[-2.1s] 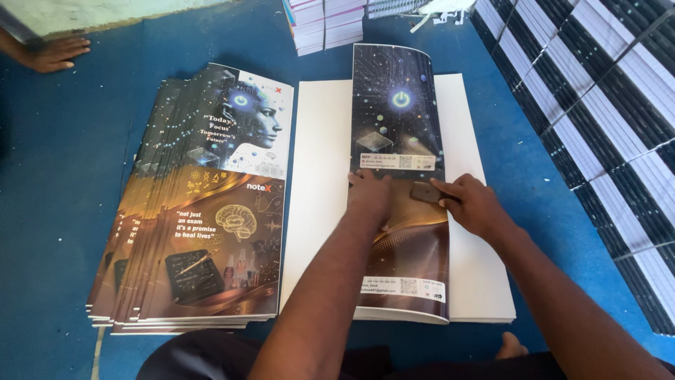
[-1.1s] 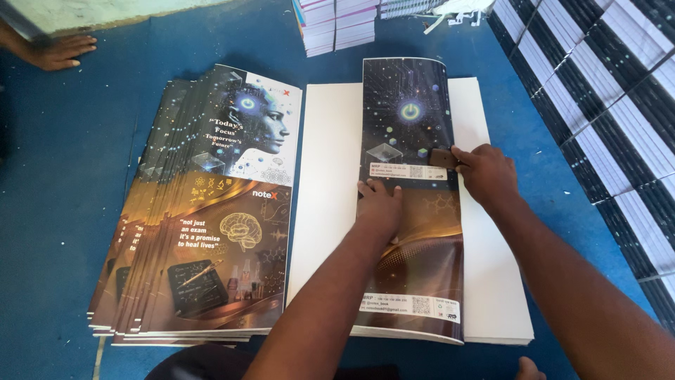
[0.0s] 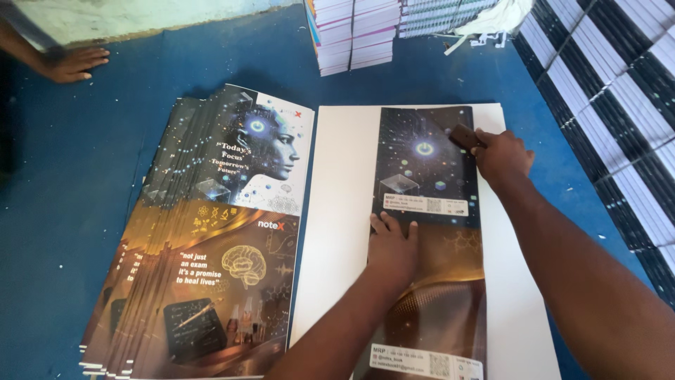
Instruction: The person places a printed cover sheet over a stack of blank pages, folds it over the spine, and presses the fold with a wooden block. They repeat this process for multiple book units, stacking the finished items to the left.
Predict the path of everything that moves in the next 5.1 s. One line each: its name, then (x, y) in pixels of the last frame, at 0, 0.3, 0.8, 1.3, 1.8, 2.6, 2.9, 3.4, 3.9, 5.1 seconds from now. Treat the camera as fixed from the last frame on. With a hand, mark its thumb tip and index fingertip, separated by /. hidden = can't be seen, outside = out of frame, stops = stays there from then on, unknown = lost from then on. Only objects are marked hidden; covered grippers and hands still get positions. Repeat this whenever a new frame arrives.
dark brown wooden block: (466, 138) (465, 119) (465, 105) (462, 139) (467, 175) (466, 189) (467, 191) (472, 227) (474, 261) (480, 347)
left hand: (406, 254)/(413, 216) (404, 261)/(411, 221) (405, 248)/(411, 216) (407, 267)/(414, 216) (413, 272)/(416, 214) (414, 274)/(417, 213) (414, 270)/(418, 210) stops
right hand: (474, 151)/(477, 132) (472, 133)/(477, 115) (471, 119)/(476, 102) (473, 150)/(471, 133) (476, 184)/(476, 164) (480, 196)/(475, 178) (480, 200)/(477, 179) (483, 230)/(478, 209) (490, 266)/(483, 242) (495, 344)/(481, 322)

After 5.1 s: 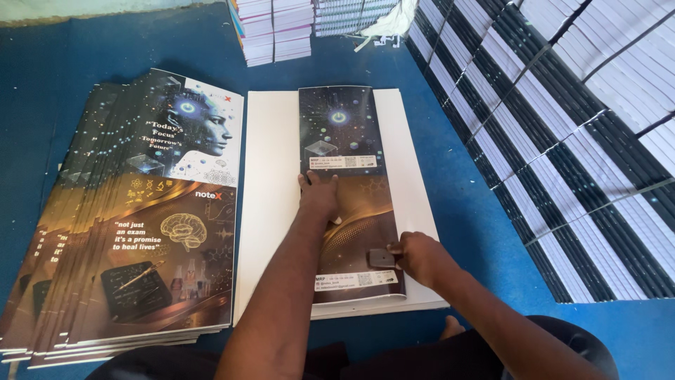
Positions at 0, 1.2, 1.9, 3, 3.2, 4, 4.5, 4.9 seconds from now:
dark brown wooden block: (384, 259) (398, 256) (479, 225) stops
printed cover with blank pages: (348, 184) (347, 183) (343, 183) (333, 181) (333, 180) (269, 172) (193, 181) (179, 190)
left hand: (336, 223)/(334, 174) (336, 223)/(334, 175) (333, 218)/(328, 194) (374, 199)/(343, 195) (377, 210)/(347, 199) (248, 164)/(247, 158) (148, 174)/(148, 159) (123, 203)/(114, 179)
right hand: (399, 264)/(388, 250) (407, 273)/(399, 259) (410, 216)/(420, 202) (394, 246)/(370, 212) (385, 248)/(362, 213) (415, 221)/(422, 207) (416, 221)/(439, 215) (414, 221)/(431, 220)

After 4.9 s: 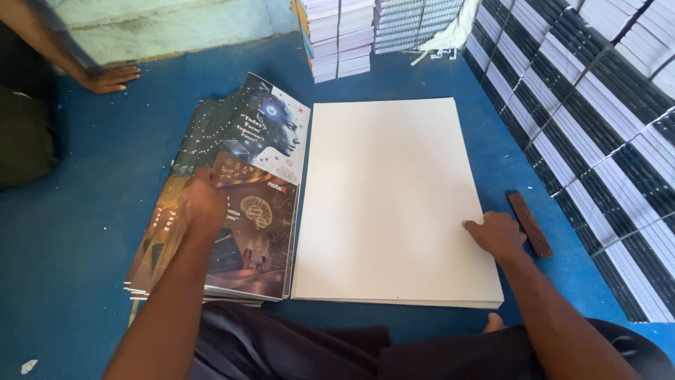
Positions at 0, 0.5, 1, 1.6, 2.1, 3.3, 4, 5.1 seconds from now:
printed cover with blank pages: (390, 193) (392, 192) (394, 192) (395, 192) (394, 193) (390, 190) (393, 185) (405, 190)
left hand: (217, 191)/(212, 173) (229, 201)/(214, 190) (285, 213)/(286, 206) (304, 223)/(303, 226) (310, 227)/(300, 220) (305, 213)/(307, 210) (316, 228)/(320, 225) (320, 221)/(321, 213)
right hand: (463, 225)/(482, 226) (471, 218)/(487, 213) (476, 214)/(483, 203) (478, 212)/(483, 204) (467, 220)/(485, 205) (463, 218)/(488, 200) (471, 215)/(492, 215) (494, 195)/(493, 188)

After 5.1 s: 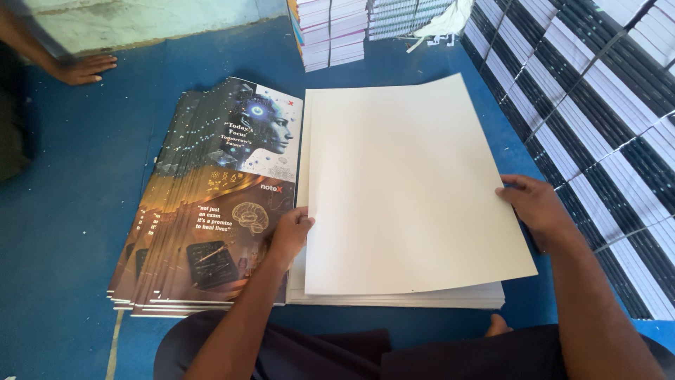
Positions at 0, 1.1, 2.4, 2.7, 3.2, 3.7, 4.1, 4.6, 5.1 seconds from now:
printed cover with blank pages: (404, 185) (409, 192) (410, 178) (395, 173) (388, 176) (392, 182) (392, 185) stops
left hand: (315, 220)/(316, 211) (344, 222)/(332, 200) (352, 218)/(358, 202) (356, 183)/(360, 194) (357, 192)/(357, 201) (358, 197)/(340, 189) (357, 200)/(338, 197) (353, 204)/(340, 199) (351, 206)/(341, 198)
right hand: (498, 192)/(497, 184) (455, 180)/(462, 164) (386, 218)/(387, 188) (367, 224)/(368, 192) (382, 183)/(389, 158) (393, 177)/(413, 144) (390, 183)/(412, 151) (385, 187)/(406, 154) (384, 189)/(405, 155)

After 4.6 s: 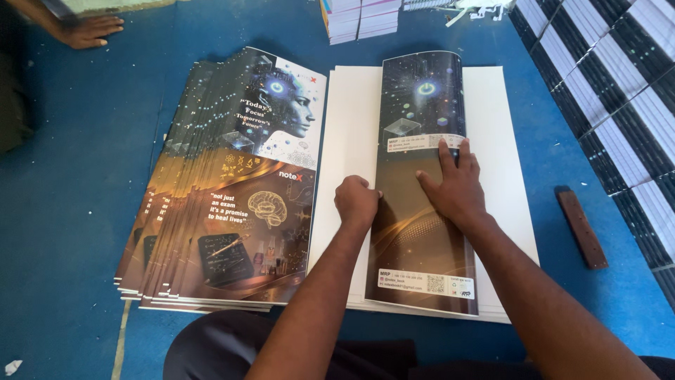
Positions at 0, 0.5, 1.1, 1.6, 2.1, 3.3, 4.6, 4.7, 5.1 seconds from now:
left hand: (379, 193)/(365, 185) (378, 194)/(366, 185) (375, 193)/(368, 185) (373, 194)/(367, 185) (374, 194)/(368, 184) (378, 195)/(369, 186) (391, 192)/(386, 181) (398, 196)/(391, 179) (408, 205)/(397, 168)
right hand: (417, 176)/(443, 140) (416, 178)/(441, 142) (415, 179)/(441, 143) (416, 179)/(439, 144) (416, 179)/(441, 144) (416, 180)/(442, 147) (410, 185)/(432, 155) (408, 187)/(432, 156) (412, 193)/(434, 158)

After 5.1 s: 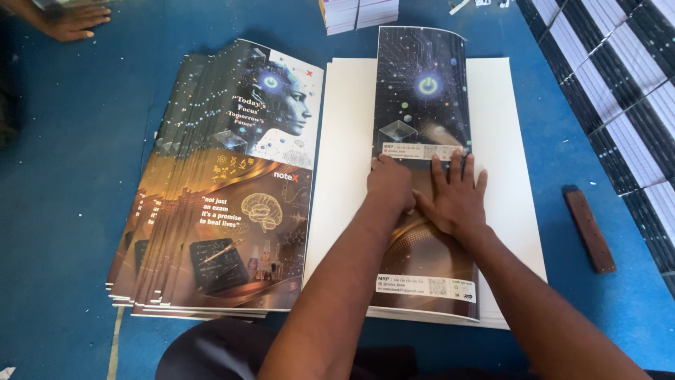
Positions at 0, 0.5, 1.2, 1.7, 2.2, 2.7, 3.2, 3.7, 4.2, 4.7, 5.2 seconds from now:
dark brown wooden block: (589, 230) (589, 230) (600, 231) (571, 202) (569, 206) (481, 192) (484, 172) (482, 120) (477, 85) (469, 50) (462, 29)
left hand: (410, 206)/(399, 166) (420, 181)/(416, 162) (419, 211)/(419, 162) (424, 210)/(419, 160) stops
right hand: (415, 193)/(438, 156) (482, 174)/(479, 165) (579, 221)/(600, 216) (541, 183)/(561, 185) (550, 203)/(563, 190) (476, 201)/(463, 176) (484, 186)/(473, 168) (479, 149)/(474, 128) (476, 123)/(477, 101) (471, 95)/(475, 74) (471, 71)/(473, 60)

